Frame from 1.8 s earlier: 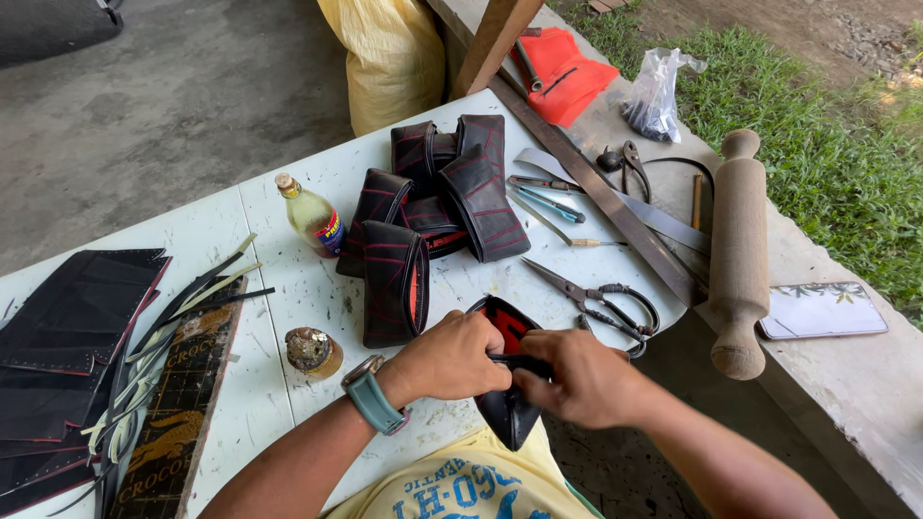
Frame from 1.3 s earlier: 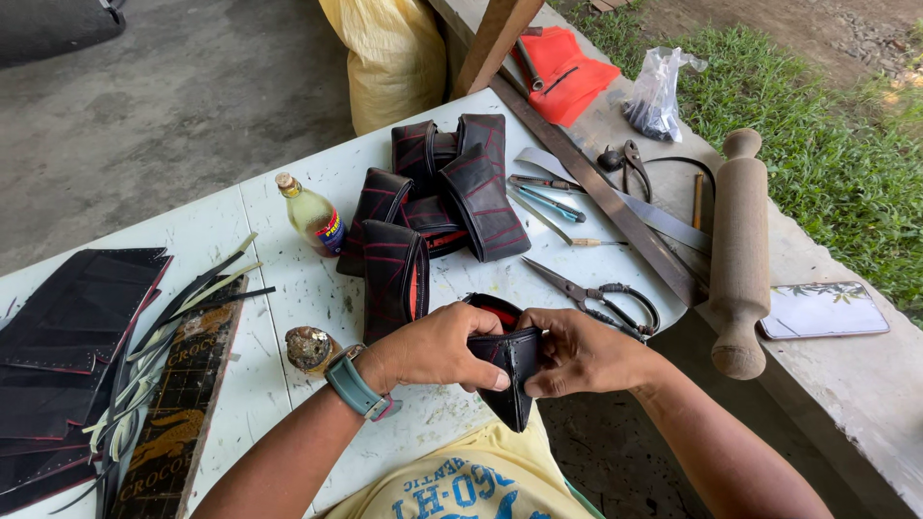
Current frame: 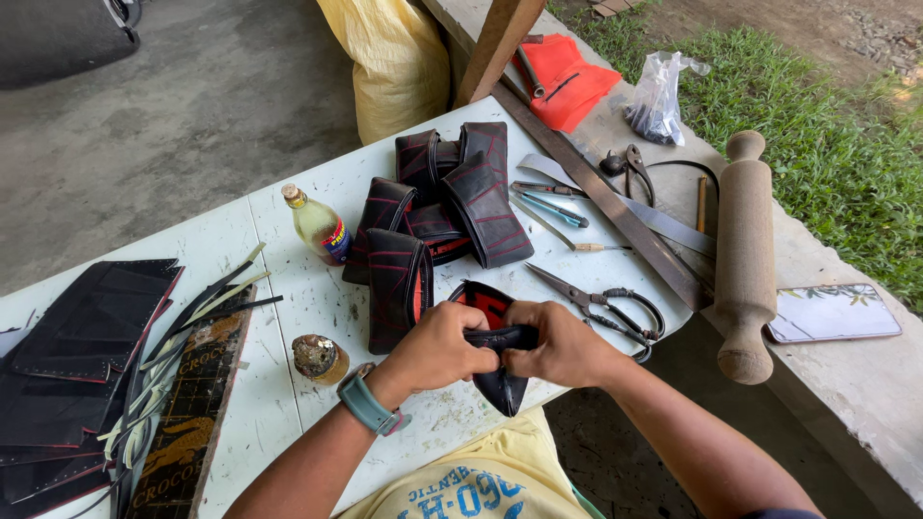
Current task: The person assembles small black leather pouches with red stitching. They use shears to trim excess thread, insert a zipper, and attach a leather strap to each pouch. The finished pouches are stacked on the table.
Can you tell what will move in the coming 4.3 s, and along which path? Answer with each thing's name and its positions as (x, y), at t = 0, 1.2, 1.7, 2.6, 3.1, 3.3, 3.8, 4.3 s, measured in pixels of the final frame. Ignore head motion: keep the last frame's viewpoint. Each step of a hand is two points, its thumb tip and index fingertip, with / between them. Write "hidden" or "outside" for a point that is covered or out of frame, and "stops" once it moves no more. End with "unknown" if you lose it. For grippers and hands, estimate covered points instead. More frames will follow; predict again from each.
black leather pouch with red stitching and lining: (498, 349) (488, 356) (490, 367) (454, 365) (455, 359) (453, 360) (441, 371) (431, 378)
left hand: (495, 355)/(483, 350) (471, 314)/(471, 290) (483, 329)/(478, 309) (438, 366)/(436, 343) (432, 365)/(431, 340) (428, 374)/(427, 352) (415, 377)/(410, 351) (422, 403)/(427, 363)
right hand: (503, 360)/(498, 335) (503, 317)/(490, 307) (499, 326)/(495, 324) (521, 326)/(516, 323) (558, 303)/(572, 335) (497, 381)/(490, 331) (438, 408)/(422, 363) (462, 398)/(433, 377)

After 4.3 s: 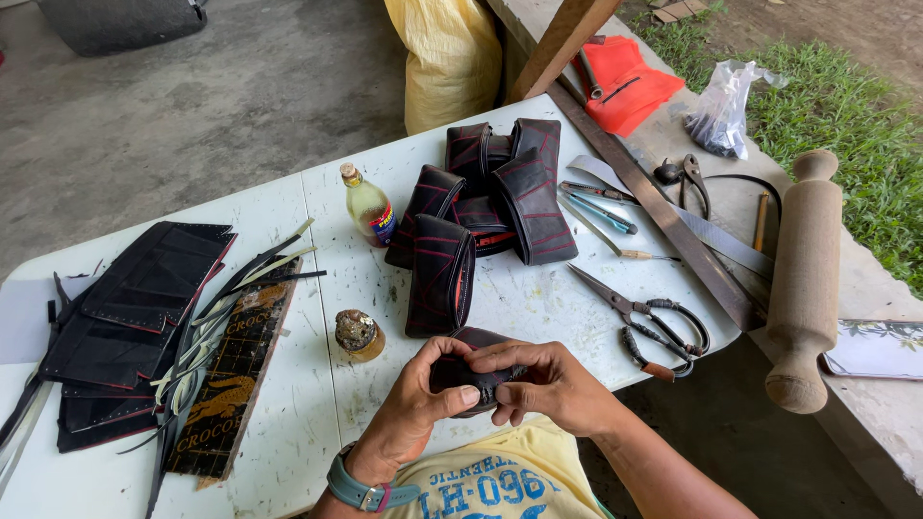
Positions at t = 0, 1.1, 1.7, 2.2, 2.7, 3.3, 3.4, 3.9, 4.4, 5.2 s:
black leather pouch with red stitching and lining: (476, 371) (471, 368) (469, 369) (469, 369) (477, 368) (471, 372) (471, 373) (480, 367) (482, 378) (507, 351)
left hand: (468, 394)/(472, 355) (467, 390)/(465, 343) (473, 399)/(468, 344) (476, 400)/(468, 345) (484, 390)/(476, 337) (482, 410)/(475, 352) (479, 409)/(474, 357) (459, 390)/(461, 339) (471, 396)/(498, 357) (512, 441)/(523, 380)
right hand: (505, 393)/(477, 370) (492, 392)/(478, 361) (490, 397)/(477, 369) (492, 402)/(479, 375) (494, 390)/(491, 369) (496, 404)/(497, 386) (496, 413)/(493, 385) (512, 383)/(513, 366) (536, 381)/(520, 355) (549, 353)/(519, 299)

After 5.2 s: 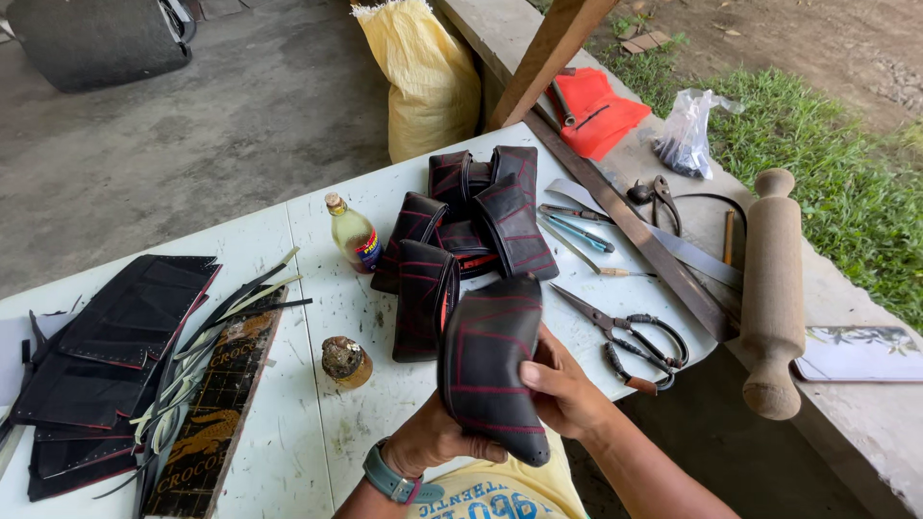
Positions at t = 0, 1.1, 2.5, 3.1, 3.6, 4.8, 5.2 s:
black leather pouch with red stitching and lining: (492, 368) (492, 417) (483, 433) (474, 445) (479, 457) (470, 449) (507, 398)
left hand: (500, 457)/(509, 395) (480, 374)/(473, 308) (467, 371)/(473, 351) (458, 372)/(468, 347) (461, 382)/(466, 361) (445, 367)/(454, 397) (494, 399)/(473, 404)
right hand: (531, 368)/(503, 316) (499, 367)/(490, 315) (476, 382)/(475, 338) (480, 383)/(472, 355) (474, 386)/(472, 377) (503, 405)/(506, 388) (542, 424)/(506, 341)

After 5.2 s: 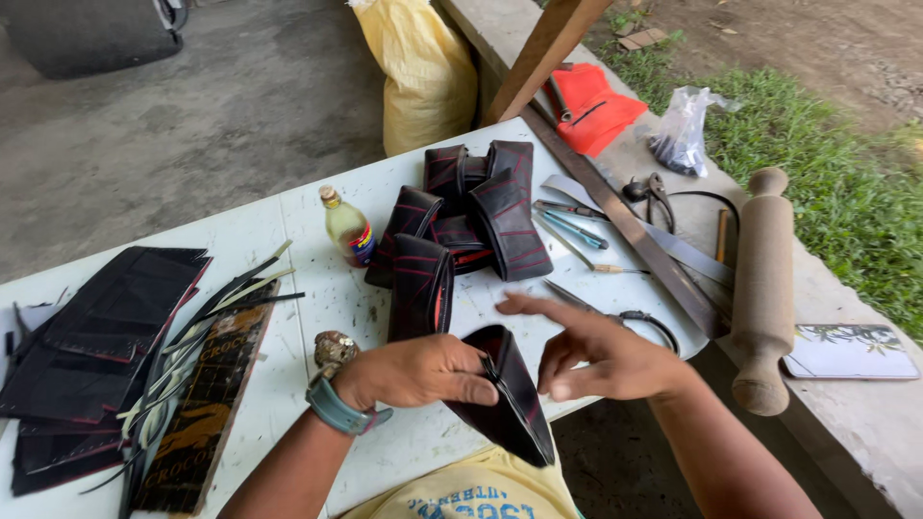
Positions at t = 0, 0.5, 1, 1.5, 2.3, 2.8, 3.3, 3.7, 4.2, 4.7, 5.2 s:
black leather pouch with red stitching and lining: (503, 394) (509, 425) (510, 402) (504, 380) (505, 379) (505, 373) (492, 376) (499, 370) (503, 348) (508, 354) (497, 354)
left hand: (491, 394)/(469, 398) (517, 463)/(500, 450) (504, 420)/(480, 415) (502, 391)/(496, 390) (503, 372)/(498, 371) (506, 365)/(500, 367) (493, 404)/(484, 369) (498, 381)/(498, 360) (519, 371)/(531, 360) (502, 323)/(502, 302) (489, 319)/(494, 303)
right hand: (540, 420)/(504, 336) (532, 474)/(529, 458) (518, 415)/(542, 408) (523, 396)/(527, 389) (524, 388)/(511, 376) (519, 381)/(516, 371) (500, 387)/(495, 355) (507, 369)/(500, 345) (521, 348)/(522, 312) (517, 338)/(509, 308) (503, 332)/(498, 306)

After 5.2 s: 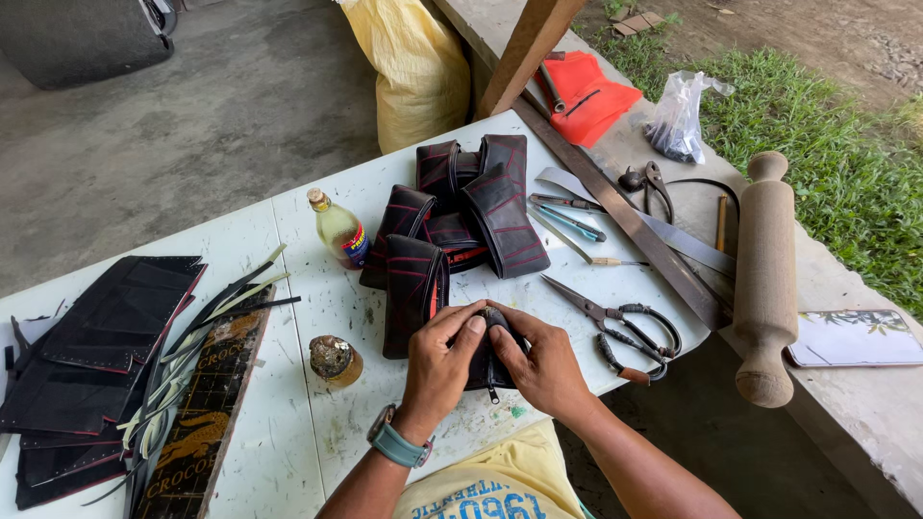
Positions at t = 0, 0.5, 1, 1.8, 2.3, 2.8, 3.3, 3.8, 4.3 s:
black leather pouch with red stitching and lining: (489, 353) (486, 354) (495, 331) (487, 335) (481, 348) (496, 357) (482, 361) stops
left hand: (479, 318)/(484, 301) (484, 319)/(482, 314) (521, 380)/(480, 317) (520, 389)/(475, 287) (538, 384)/(513, 326) (465, 360)/(457, 338) (463, 371)/(448, 336) (470, 387)/(461, 343) (470, 388)/(465, 346)
right hand: (495, 330)/(489, 304) (490, 339)/(488, 316) (527, 306)/(522, 292) (507, 385)/(494, 360) (509, 374)/(510, 365) (561, 356)/(565, 355) (498, 393)/(500, 356) (499, 384)/(476, 359) (492, 385)/(474, 363)

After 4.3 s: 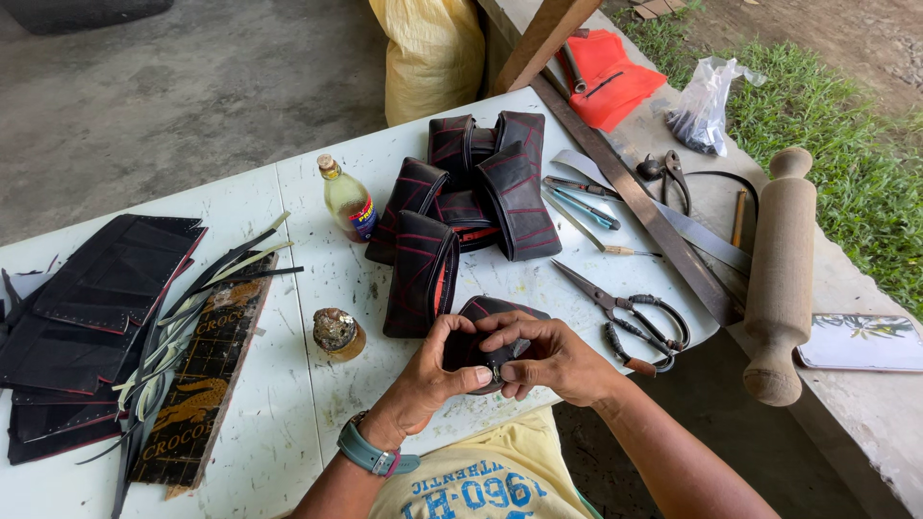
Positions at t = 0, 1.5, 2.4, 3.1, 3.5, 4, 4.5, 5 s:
black leather pouch with red stitching and lining: (489, 343) (470, 346) (464, 342) (469, 330) (469, 336) (466, 365) (462, 369) (465, 374)
left hand: (483, 375)/(476, 331) (470, 355)/(467, 315) (468, 359)/(461, 316) (476, 364)/(463, 320) (441, 341)/(444, 311) (440, 360)/(478, 345) (450, 371)/(482, 343) (463, 396)/(486, 359)
right hand: (504, 372)/(486, 349) (506, 351)/(492, 335) (487, 358)/(482, 334) (481, 360)/(481, 339) (519, 329)/(508, 314) (505, 361)/(494, 338) (512, 379)/(498, 359) (506, 376)/(506, 365)

